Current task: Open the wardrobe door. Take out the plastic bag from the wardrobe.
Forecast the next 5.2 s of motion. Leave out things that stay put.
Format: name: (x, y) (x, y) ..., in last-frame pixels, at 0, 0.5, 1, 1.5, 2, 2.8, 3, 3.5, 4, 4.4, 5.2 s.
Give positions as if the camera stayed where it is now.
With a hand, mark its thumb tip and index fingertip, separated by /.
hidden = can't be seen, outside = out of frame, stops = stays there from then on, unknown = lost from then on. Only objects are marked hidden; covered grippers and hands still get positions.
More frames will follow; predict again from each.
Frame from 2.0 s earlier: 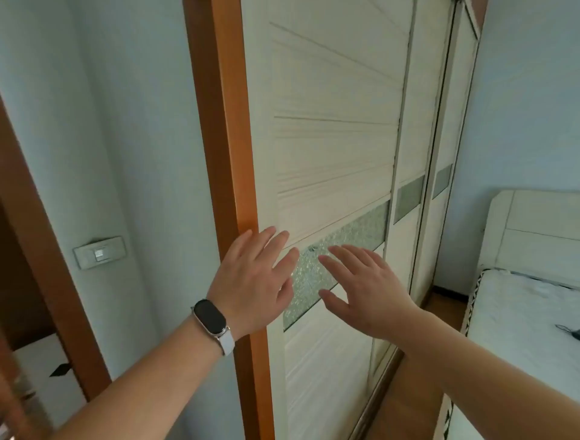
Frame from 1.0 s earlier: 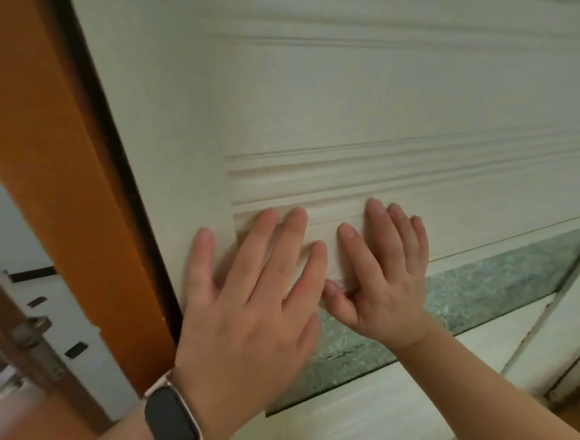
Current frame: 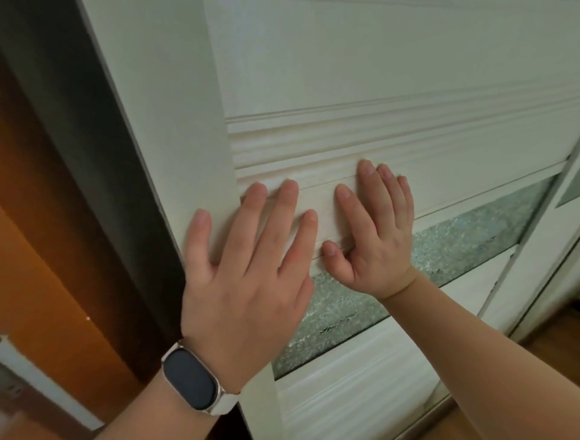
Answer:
white sliding wardrobe door: (353, 163) (506, 126) (572, 118) (567, 111) (559, 123) outside outside outside outside outside outside
left hand: (298, 255)/(295, 213) (392, 223)/(392, 186) (441, 209)/(448, 173) (444, 214)/(461, 175) (484, 193)/(489, 168) (529, 179)/(530, 160) (540, 174)/(540, 155) (559, 168)/(559, 150) (579, 167)/(577, 151) (553, 211)/(562, 190) (367, 267)/(362, 253)
right hand: (327, 229)/(341, 174) (411, 201)/(429, 151) (472, 177)/(491, 135) (474, 181)/(491, 141) (502, 167)/(518, 132) (545, 155)/(559, 123) (557, 152)/(570, 121) (575, 146)/outside outside (579, 175)/outside (393, 254)/(387, 237)

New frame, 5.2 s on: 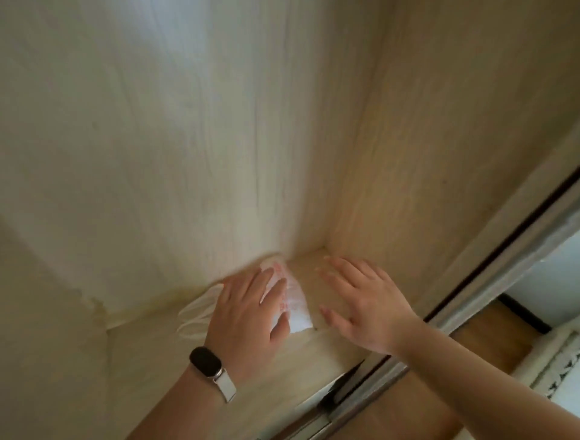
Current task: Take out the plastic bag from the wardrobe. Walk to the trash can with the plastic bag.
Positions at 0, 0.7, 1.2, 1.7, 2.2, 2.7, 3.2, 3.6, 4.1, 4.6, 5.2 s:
white plastic bag with red print: (285, 301) (285, 301) (285, 301) (244, 300) (250, 305) (255, 307) (242, 304) (227, 288) (215, 312) hidden hidden
left hand: (283, 316)/(282, 288) (217, 323)/(207, 313) (225, 326)/(203, 300) (216, 325)/(210, 324) (229, 322)/(217, 313) (233, 324)/(229, 334) (221, 320)/(218, 330) (210, 311)/(207, 316) (185, 311)/(178, 316) (197, 395)/(188, 409) unknown
right hand: (322, 304)/(321, 270) (235, 311)/(233, 296) (231, 317)/(230, 297) (234, 327)/(231, 312) (238, 336)/(235, 332) (238, 333)/(237, 330) (230, 335)/(225, 329) (223, 323)/(216, 315) (206, 333)/(197, 299) (223, 411)/(183, 371) outside

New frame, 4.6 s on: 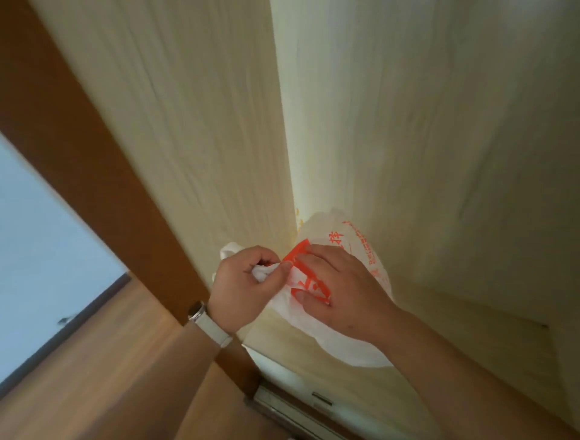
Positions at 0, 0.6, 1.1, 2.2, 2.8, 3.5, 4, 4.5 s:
white plastic bag with red print: (331, 272) (139, 405) outside outside outside outside hidden hidden
left hand: (288, 262)/(282, 268) (106, 382)/(102, 391) outside outside outside outside unknown
right hand: (296, 292)/(296, 256) (149, 407)/(136, 370) outside outside outside outside unknown

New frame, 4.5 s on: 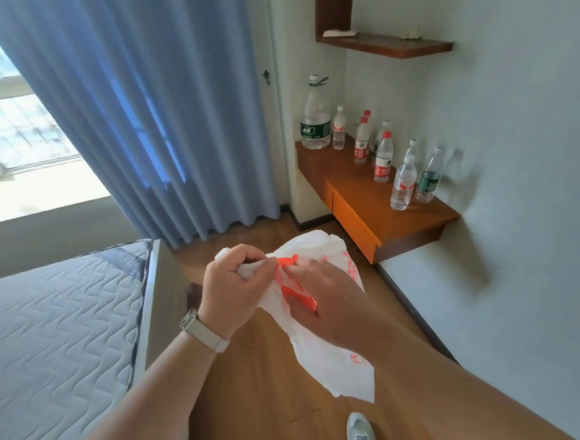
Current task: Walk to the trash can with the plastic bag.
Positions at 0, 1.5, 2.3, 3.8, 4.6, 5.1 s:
white plastic bag with red print: (315, 304) (243, 146) (221, 109) (70, 127) (33, 129) outside
left hand: (270, 258)/(271, 263) (217, 131)/(217, 131) (202, 98)/(202, 99) (44, 119)/(46, 121) (7, 123)/(9, 123) outside
right hand: (286, 295)/(279, 270) (227, 143)/(226, 139) (210, 110)/(205, 110) (64, 135)/(52, 133) (25, 133)/(14, 134) outside

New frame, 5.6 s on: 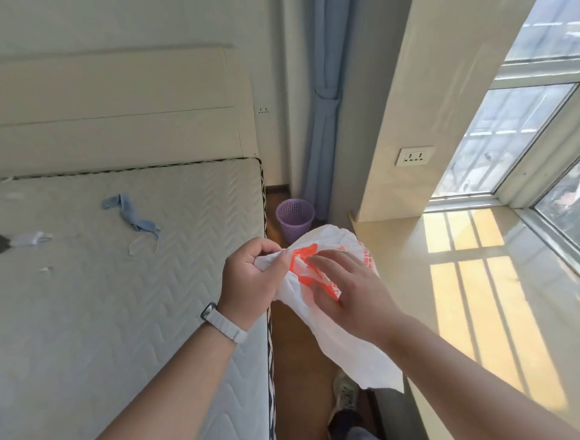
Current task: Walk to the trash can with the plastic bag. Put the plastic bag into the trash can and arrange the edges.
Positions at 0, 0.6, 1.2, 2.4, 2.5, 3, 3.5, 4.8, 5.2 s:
white plastic bag with red print: (328, 298) (337, 166) (320, 147) (285, 156) (286, 163) (292, 192) (295, 202) (294, 210) (293, 208)
left hand: (290, 252)/(286, 260) (315, 139)/(315, 140) (298, 127)/(298, 126) (284, 147)/(282, 149) (285, 155)/(283, 158) (290, 182)/(289, 182) (294, 197)/(293, 198) (291, 203)/(291, 203) (291, 198)/(292, 200)
right hand: (313, 284)/(307, 260) (324, 168)/(319, 154) (312, 147)/(308, 139) (285, 163)/(285, 161) (285, 170)/(285, 169) (290, 189)/(290, 190) (295, 204)/(296, 205) (294, 209)/(295, 207) (294, 204)/(295, 206)

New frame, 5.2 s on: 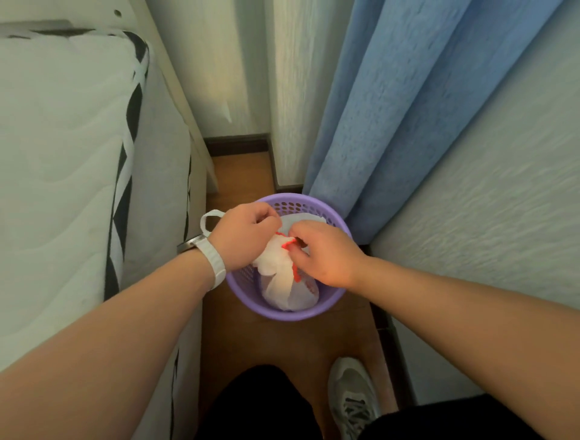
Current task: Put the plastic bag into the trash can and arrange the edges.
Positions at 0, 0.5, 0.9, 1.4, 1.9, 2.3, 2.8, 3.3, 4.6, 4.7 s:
white plastic bag with red print: (285, 261) (298, 263) (297, 257) (289, 263) (296, 265) (292, 267) (298, 250) (299, 237) (299, 253) (299, 256)
left hand: (276, 220)/(282, 228) (267, 224)/(274, 231) (274, 217)/(278, 217) (275, 203)/(279, 208) (279, 213)/(273, 208) (283, 266)/(278, 260) (275, 251)/(275, 219) (274, 227)/(275, 193) (261, 270)/(261, 273) (257, 276)/(259, 285)
right hand: (287, 243)/(293, 248) (347, 267)/(342, 260) (313, 226)/(304, 231) (330, 285)/(323, 277) (337, 245)/(340, 246) (303, 285)/(303, 275) (331, 262)/(329, 221) (333, 229)/(329, 194) (346, 274)/(342, 268) (352, 282)/(348, 274)

